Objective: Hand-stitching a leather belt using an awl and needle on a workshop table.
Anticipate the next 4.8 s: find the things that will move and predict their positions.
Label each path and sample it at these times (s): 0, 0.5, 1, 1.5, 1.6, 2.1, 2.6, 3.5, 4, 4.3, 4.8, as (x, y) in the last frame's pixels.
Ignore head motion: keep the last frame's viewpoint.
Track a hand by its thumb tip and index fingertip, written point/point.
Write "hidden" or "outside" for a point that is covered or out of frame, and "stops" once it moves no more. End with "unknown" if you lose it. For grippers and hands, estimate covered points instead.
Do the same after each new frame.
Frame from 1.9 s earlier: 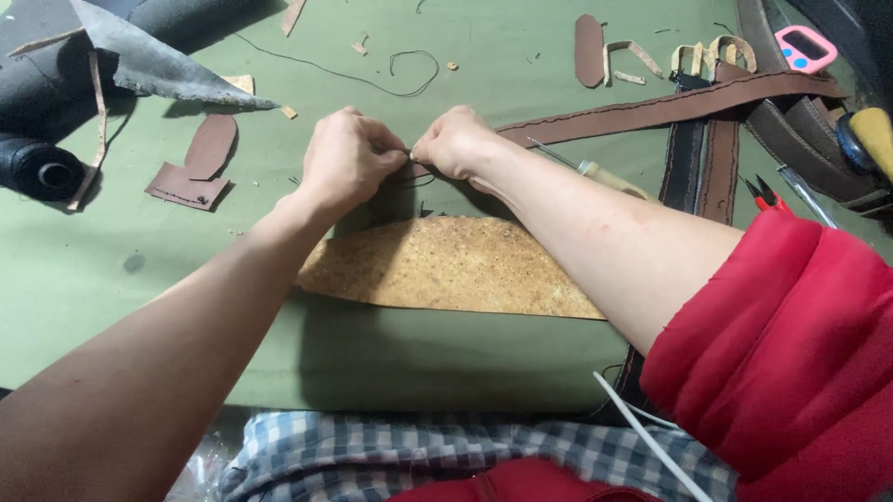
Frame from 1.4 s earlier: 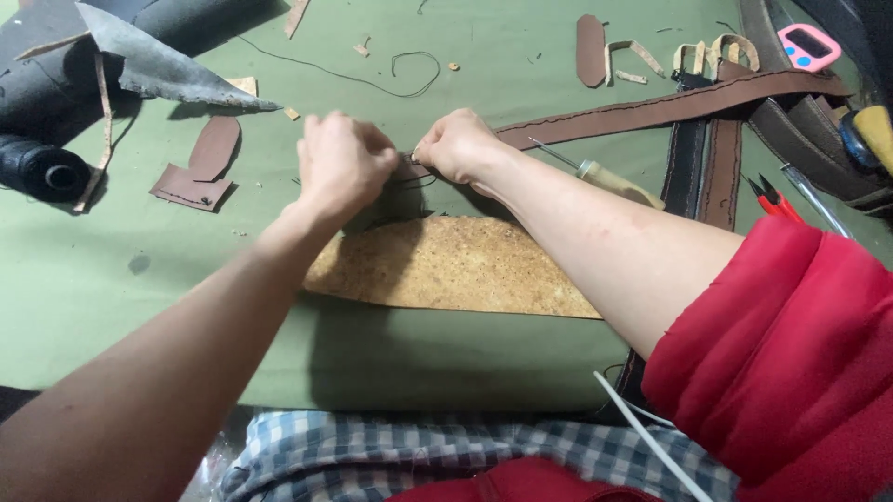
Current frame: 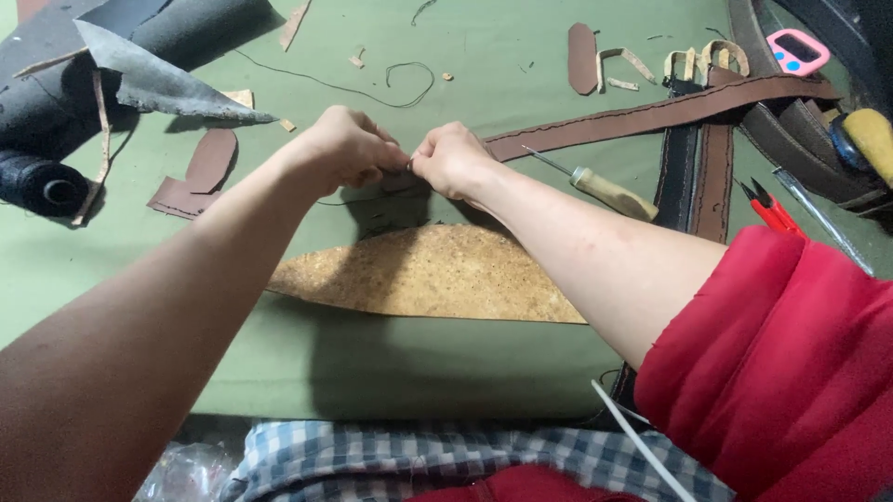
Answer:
black stitching thread with needle: (377, 192) (366, 140) (396, 163) (346, 189) (347, 188) (341, 206) (365, 205) (375, 194) (357, 173) (393, 152) (365, 159)
left hand: (399, 163)/(395, 151) (327, 112)/(329, 103) (351, 151)/(359, 136) (400, 156)/(430, 151) (406, 168)/(422, 168) (376, 161)/(399, 147) (403, 156)/(400, 156) (364, 157)/(364, 160) (312, 148)/(315, 133) (387, 173)/(384, 160) (344, 175)/(350, 171)
right hand: (417, 165)/(412, 170) (415, 166)/(413, 175) (440, 165)/(430, 140) (443, 164)/(437, 151) (444, 161)/(438, 149) (441, 161)/(436, 151) (449, 166)/(437, 154) (432, 151)/(426, 153) stops

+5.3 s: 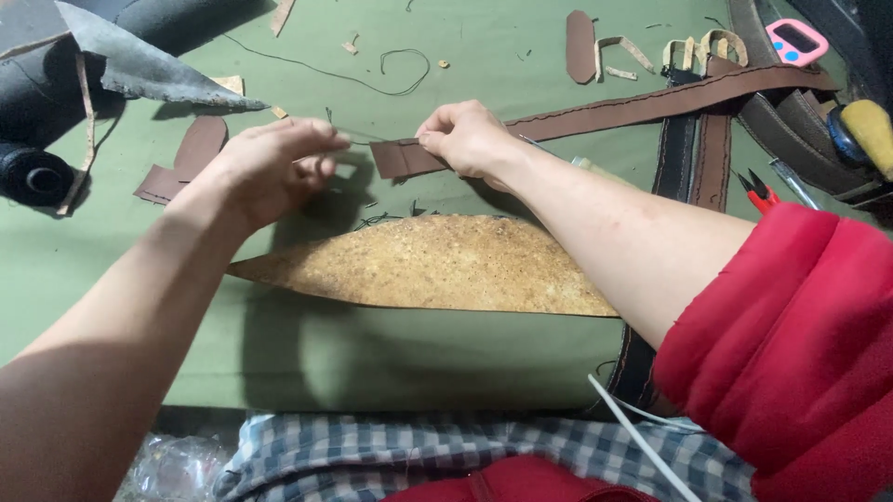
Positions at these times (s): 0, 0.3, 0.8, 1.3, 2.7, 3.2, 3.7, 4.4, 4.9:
long brown leather strap with stitched edge: (606, 114) (606, 114) (605, 115) (607, 115) (607, 115) (621, 104) (599, 28) (650, 136) (630, 135)
black stitching thread with needle: (359, 137) (371, 142) (397, 148) (393, 149) (301, 140) (301, 140) (298, 147) (440, 132) (440, 132)
left hand: (333, 135)/(334, 129) (341, 118)/(341, 116) (396, 156)/(393, 142) (372, 159)/(381, 147) (436, 154)/(431, 146) (447, 169)/(422, 148) (408, 52)/(398, 46) (442, 151)/(431, 144) (429, 162)/(423, 158)
right hand: (427, 140)/(420, 140) (431, 140)/(422, 141) (423, 147)/(419, 147) (422, 154)/(419, 153) (739, 115)/(722, 76) (787, 69)/(783, 62) (833, 38)/(831, 24) (498, 144)/(487, 136) (472, 158)/(462, 142)

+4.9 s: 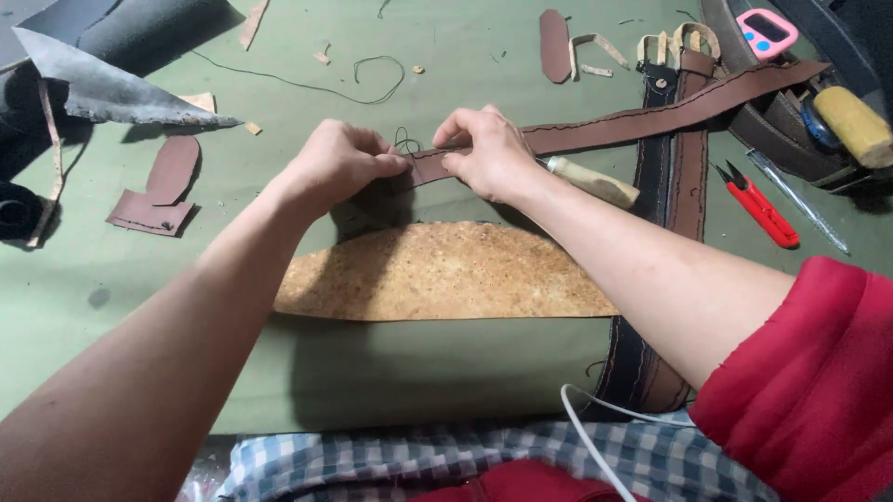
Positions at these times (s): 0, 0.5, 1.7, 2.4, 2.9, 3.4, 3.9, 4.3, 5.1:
awl with wooden handle: (572, 172) (567, 168) (457, 210) (457, 216) (457, 212) (461, 210) (464, 209) (460, 199) (450, 217)
black stitching thread with needle: (405, 141) (405, 141) (402, 140) (403, 141) (402, 142) (405, 143) (404, 143) (399, 148) (313, 195)
right hand: (447, 162)/(436, 147) (575, 174)/(579, 165) (427, 174)/(432, 134) (427, 178)/(429, 148) (426, 179)/(431, 150) (423, 177)/(429, 150) (422, 175)/(421, 154) (426, 180)/(419, 159) (416, 181)/(411, 165)

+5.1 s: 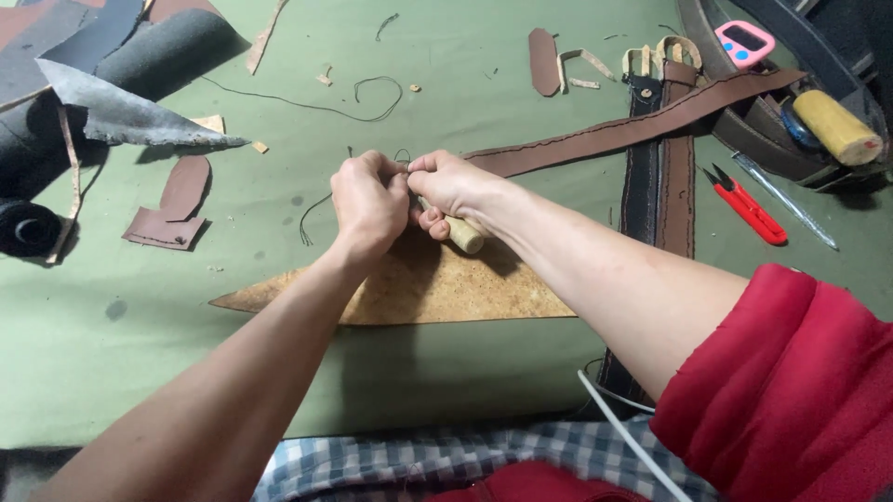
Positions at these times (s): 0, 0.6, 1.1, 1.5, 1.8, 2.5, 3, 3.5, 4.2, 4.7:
awl with wooden handle: (449, 223) (451, 215) (440, 191) (437, 190) (434, 196) (450, 199) (443, 206) (437, 211) stops
black stitching thread with needle: (318, 204) (404, 149) (399, 139) (403, 143) (397, 144) (403, 139) (310, 206) stops
left hand: (397, 177)/(404, 173) (397, 168)/(400, 161) (391, 154)/(396, 144) (396, 154)/(402, 150) (394, 156)/(401, 148) (397, 153)/(403, 141) (392, 157)/(399, 149) (397, 164)/(402, 158) (397, 159)/(399, 159) (388, 168)/(395, 176)
right hand: (415, 188)/(411, 173) (406, 185)/(425, 158) (430, 181)/(444, 201) (429, 184)/(442, 205) (423, 179)/(439, 147) (417, 174)/(419, 149) (416, 171)/(408, 154) (413, 175)/(408, 159) (411, 166)/(405, 147) (408, 173)/(403, 158)

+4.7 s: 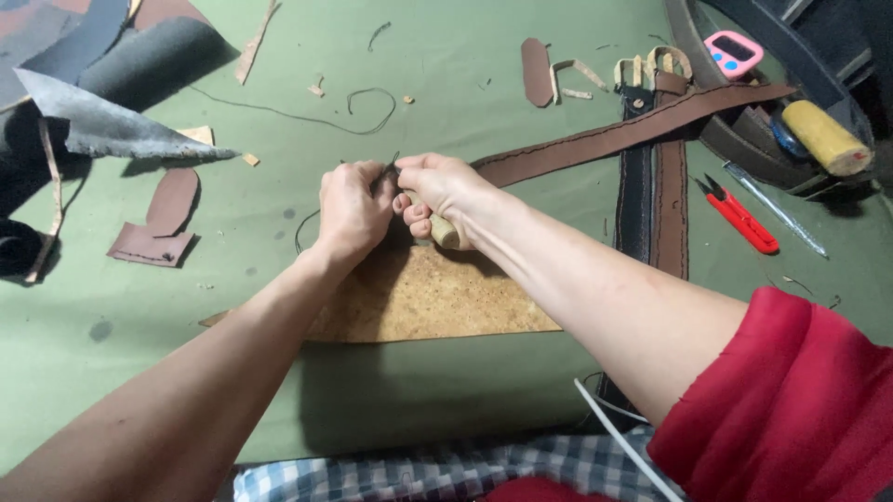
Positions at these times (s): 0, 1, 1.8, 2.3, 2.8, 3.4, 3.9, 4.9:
long brown leather strap with stitched edge: (586, 146) (590, 141) (590, 143) (587, 140) (588, 130) stops
awl with wooden handle: (430, 216) (431, 196) (429, 203) (424, 198) (423, 197) (427, 191) (424, 185) (440, 201)
black stitching thread with needle: (306, 222) (393, 154) (314, 212) (303, 232) (307, 236) (408, 152) (404, 141) (396, 151)
left hand: (384, 179)/(391, 186) (374, 155)/(387, 147) (364, 151)/(376, 157) (374, 160)/(381, 163) (373, 166)/(379, 163) (399, 148)/(401, 140) (385, 134)/(405, 125) (390, 159)/(393, 140)
right hand: (404, 184)/(399, 169) (419, 196)/(431, 153) (409, 173)/(414, 213) (409, 187)/(431, 181) (411, 195)/(430, 189) (418, 165)/(403, 184) (403, 168)/(409, 215) (411, 177)/(407, 167)

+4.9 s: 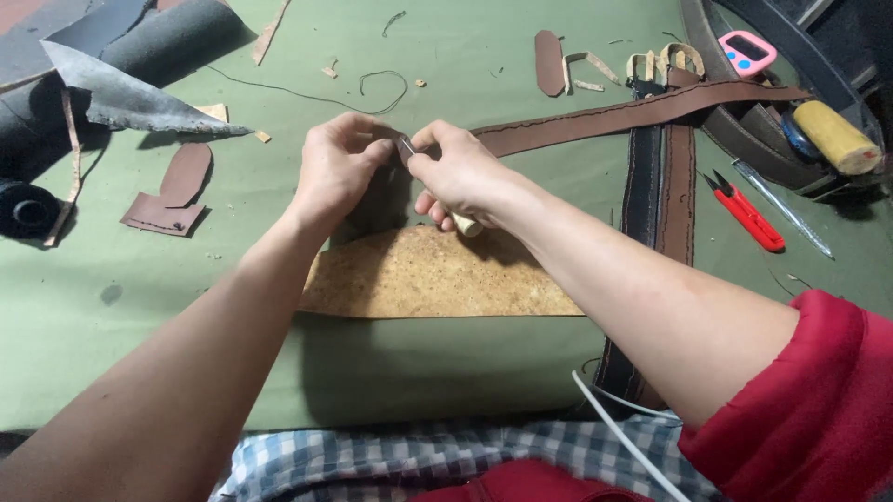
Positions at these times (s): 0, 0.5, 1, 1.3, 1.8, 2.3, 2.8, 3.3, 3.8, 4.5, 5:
long brown leather strap with stitched edge: (592, 123) (593, 124) (588, 125) (582, 129) (583, 125) (588, 130) (578, 127) (578, 128) (583, 127) (578, 132) (575, 138)
awl with wooden handle: (441, 190) (432, 203) (422, 201) (412, 201) (420, 199) (413, 205) (408, 197) (408, 198) (408, 196) (417, 212) (416, 211)
black stitching thread with needle: (400, 139) (395, 147) (394, 153) (383, 155) (387, 146) (350, 166) (366, 146) (372, 148) (355, 151) (411, 153) (401, 156)
left hand: (395, 147)/(398, 128) (375, 146)/(381, 167) (375, 157)/(378, 181) (373, 168)/(374, 183) (381, 162)/(387, 156) (303, 164)/(300, 131) (352, 148)/(359, 124) (376, 148)/(373, 155) (355, 158)/(354, 173) (393, 167)/(388, 181) (389, 168)/(389, 173)
right hand: (413, 164)/(410, 155) (407, 168)/(407, 150) (405, 160)/(404, 157) (394, 158)/(383, 175) (389, 157)/(406, 152) (389, 180)/(418, 138) (386, 153)/(391, 125) (387, 145)/(404, 128) (509, 142)/(502, 120) (559, 136)/(586, 129) (416, 185)/(408, 173)

